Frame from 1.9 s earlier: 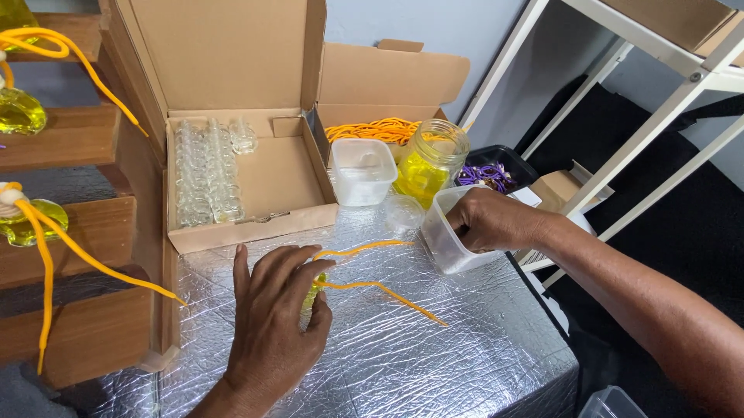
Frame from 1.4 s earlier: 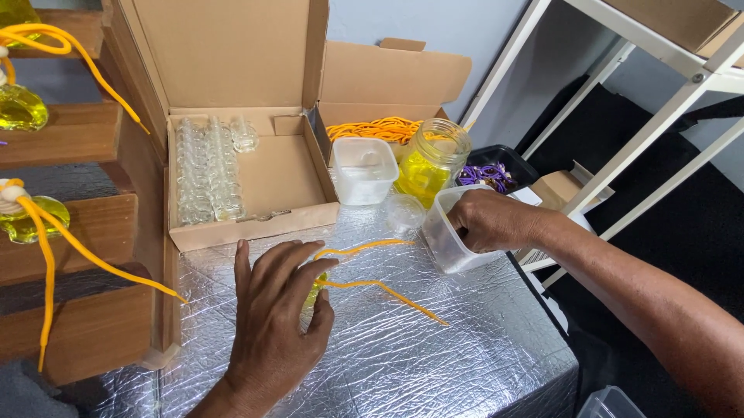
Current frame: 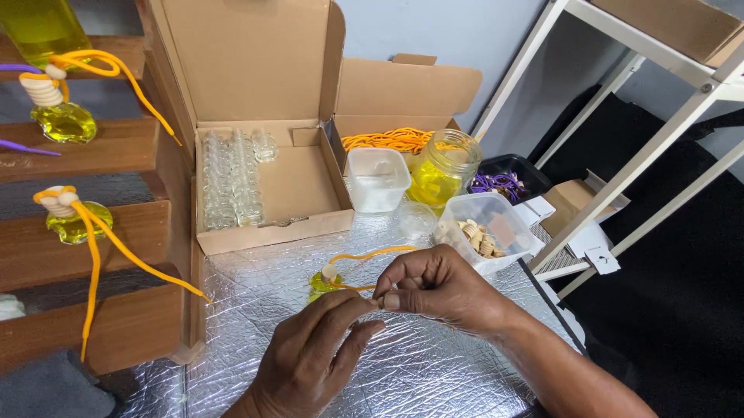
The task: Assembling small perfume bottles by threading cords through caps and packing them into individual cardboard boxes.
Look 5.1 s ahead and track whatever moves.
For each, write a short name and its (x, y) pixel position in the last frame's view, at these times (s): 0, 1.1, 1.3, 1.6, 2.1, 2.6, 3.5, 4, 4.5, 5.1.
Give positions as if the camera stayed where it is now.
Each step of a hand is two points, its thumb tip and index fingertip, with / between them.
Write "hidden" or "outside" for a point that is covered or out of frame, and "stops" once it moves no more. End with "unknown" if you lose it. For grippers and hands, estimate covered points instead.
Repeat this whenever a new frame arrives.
orange cord: (372, 254) (372, 254) (380, 256) (370, 249) (377, 260) (363, 271) (341, 280) (339, 264) (332, 262) (346, 266)
small wooden bead: (379, 302) (364, 305) (355, 300) (344, 287) (331, 273) (326, 265) (320, 273) (340, 280) (302, 259) (336, 281)
left hand: (376, 327)/(372, 304) (361, 306)/(373, 301) (354, 299)/(366, 294) (343, 290)/(351, 280) (327, 277)/(334, 263) (319, 271)/(327, 262) (315, 275)/(322, 268) (341, 282)/(340, 280) (303, 263)/(301, 253) (333, 283)/(336, 277)
right hand: (385, 302)/(377, 297) (445, 304)/(443, 309) (428, 264)/(421, 260) (388, 257)/(366, 236) (399, 244)/(395, 237) (406, 264)/(400, 266) (352, 284)/(349, 273) (358, 282)/(353, 273) (355, 276)/(355, 279) (360, 265)/(347, 254)

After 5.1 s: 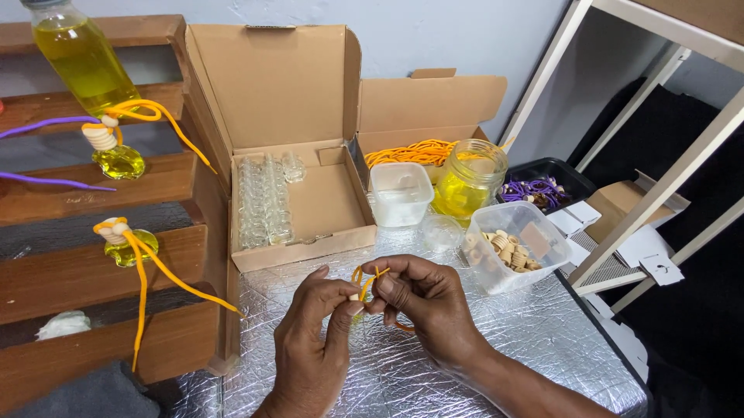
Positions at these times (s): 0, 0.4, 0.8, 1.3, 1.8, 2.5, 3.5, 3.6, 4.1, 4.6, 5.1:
small yellow perfume bottle with wooden cap: (353, 307) (353, 307) (353, 307) (353, 307) (353, 307) (353, 307) (353, 307) (353, 307) (353, 307) (353, 307) (388, 316)
orange cord: (367, 281) (367, 284) (369, 291) (365, 291) (364, 292) (365, 287) (366, 294) (365, 295) (364, 282) (340, 276) (338, 254)
small wooden bead: (353, 297) (367, 303) (352, 287) (353, 287) (356, 288) (361, 293) (363, 294) (363, 297) (369, 306) (388, 282) (383, 279)
left hand: (351, 299)/(354, 293) (364, 306)/(368, 302) (354, 293)/(353, 284) (353, 293)/(352, 281) (356, 296)/(353, 283) (365, 300)/(362, 288) (364, 300)/(355, 292) (365, 301)/(355, 296) (373, 307)/(355, 308) (298, 260)/(297, 278) (299, 210)/(287, 234)
right hand: (378, 281)/(365, 269) (380, 281)/(374, 284) (384, 283)/(372, 279) (377, 292)/(371, 283) (374, 293)/(372, 290) (374, 296)/(370, 293) (371, 306)/(364, 283) (369, 309)/(361, 286) (371, 317)/(368, 296) (385, 288)/(383, 281) (380, 284)/(379, 280)

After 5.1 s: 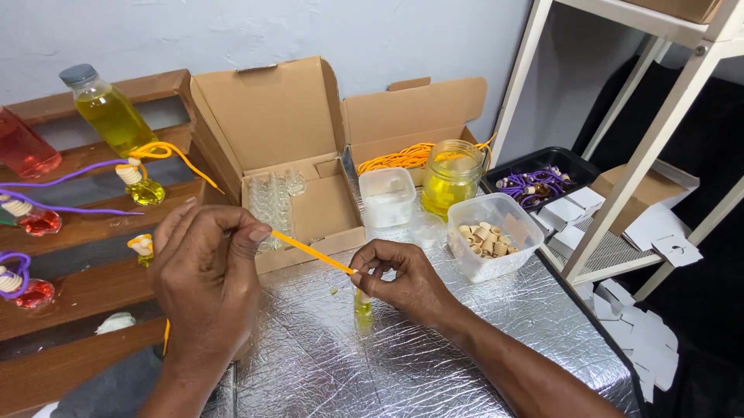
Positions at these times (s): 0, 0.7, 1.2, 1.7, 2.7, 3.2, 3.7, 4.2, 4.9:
small yellow perfume bottle with wooden cap: (363, 304) (363, 302) (358, 284) (354, 291) (357, 295) (357, 300) (353, 300) (361, 315) (367, 285)
orange cord: (314, 253) (300, 227) (338, 267) (336, 280) (338, 283) (339, 284) (340, 285) (352, 290) (338, 278)
small wooden bead: (355, 273) (358, 273) (363, 261) (353, 271) (349, 277) (349, 280) (343, 284) hidden hidden
left hand: (258, 219)/(252, 237) (223, 168)/(225, 167) (360, 294)/(334, 274) (358, 301)/(353, 284) (359, 300)/(352, 286) (341, 289)/(341, 276) (336, 285)/(335, 289) (332, 294)/(344, 294) (312, 288)/(320, 287)
right hand: (352, 277)/(352, 273) (356, 279)/(355, 271) (359, 265)/(358, 258) (350, 276)/(350, 273) (346, 285)/(342, 275) (347, 289)/(342, 279) (345, 295)/(338, 270) (347, 294)/(344, 289) (358, 276)/(354, 272)

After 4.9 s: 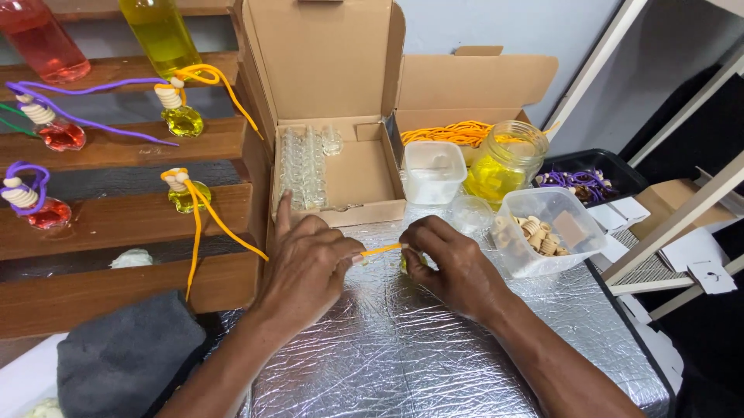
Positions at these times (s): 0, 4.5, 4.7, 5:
small yellow perfume bottle with wooden cap: (407, 262) (425, 260) (427, 249) (427, 249)
orange cord: (381, 250) (330, 226) stops
small foldable cardboard box: hidden hidden (249, 307) (370, 263)
right hand: (404, 251)/(401, 246) (435, 249)/(423, 240) (484, 312)/(340, 236) (390, 233)/(379, 207)

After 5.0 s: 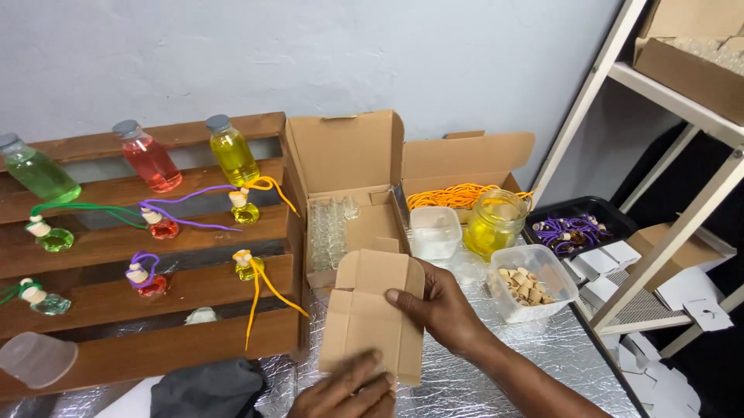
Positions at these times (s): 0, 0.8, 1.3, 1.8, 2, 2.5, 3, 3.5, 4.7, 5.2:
small foldable cardboard box: (374, 316) (396, 329) (410, 294) (393, 333) (396, 346) (388, 320) (389, 330) (387, 340) (389, 351) (393, 357)
left hand: (395, 404)/(393, 396) (368, 320)/(371, 291) (360, 325)/(382, 298) (351, 323)/(357, 320) (352, 320)/(362, 301) (362, 322)/(348, 287) (362, 317)/(361, 290) (370, 325)/(367, 302) (370, 323)/(370, 304) (376, 330)/(373, 308)
right hand: (387, 293)/(380, 272) (405, 297)/(406, 262) (438, 276)/(457, 264) (441, 265)/(442, 242) (401, 317)/(396, 310) (404, 302)/(399, 265) (409, 298)/(399, 270) (410, 298)/(401, 303) (398, 302)/(388, 297) (404, 314)/(391, 304)

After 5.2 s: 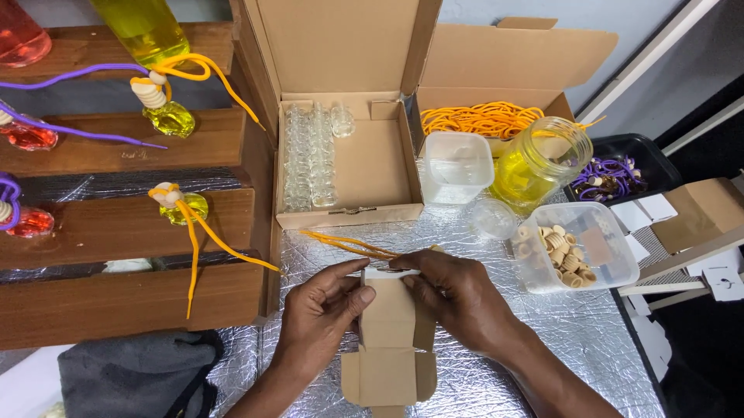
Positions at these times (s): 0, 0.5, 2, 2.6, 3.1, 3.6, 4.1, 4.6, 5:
small foldable cardboard box: (391, 333) (391, 323) (397, 331) (389, 336) (402, 331) (389, 319) (388, 300) (397, 314) (393, 298)
left hand: (369, 294)/(367, 262) (355, 280)/(355, 254) (364, 288)/(366, 257) (359, 282)/(366, 262) (366, 292)/(373, 267) (343, 272)/(348, 246) (340, 270)/(335, 245) (355, 275)/(355, 255) (353, 271)/(352, 254)
right hand: (411, 281)/(394, 267) (430, 253)/(419, 245) (423, 263)/(415, 268) (406, 277)/(403, 273) (418, 268)/(402, 261) (457, 240)/(451, 225) (402, 306)/(412, 267) (406, 294)/(401, 286) (389, 316)/(387, 295)

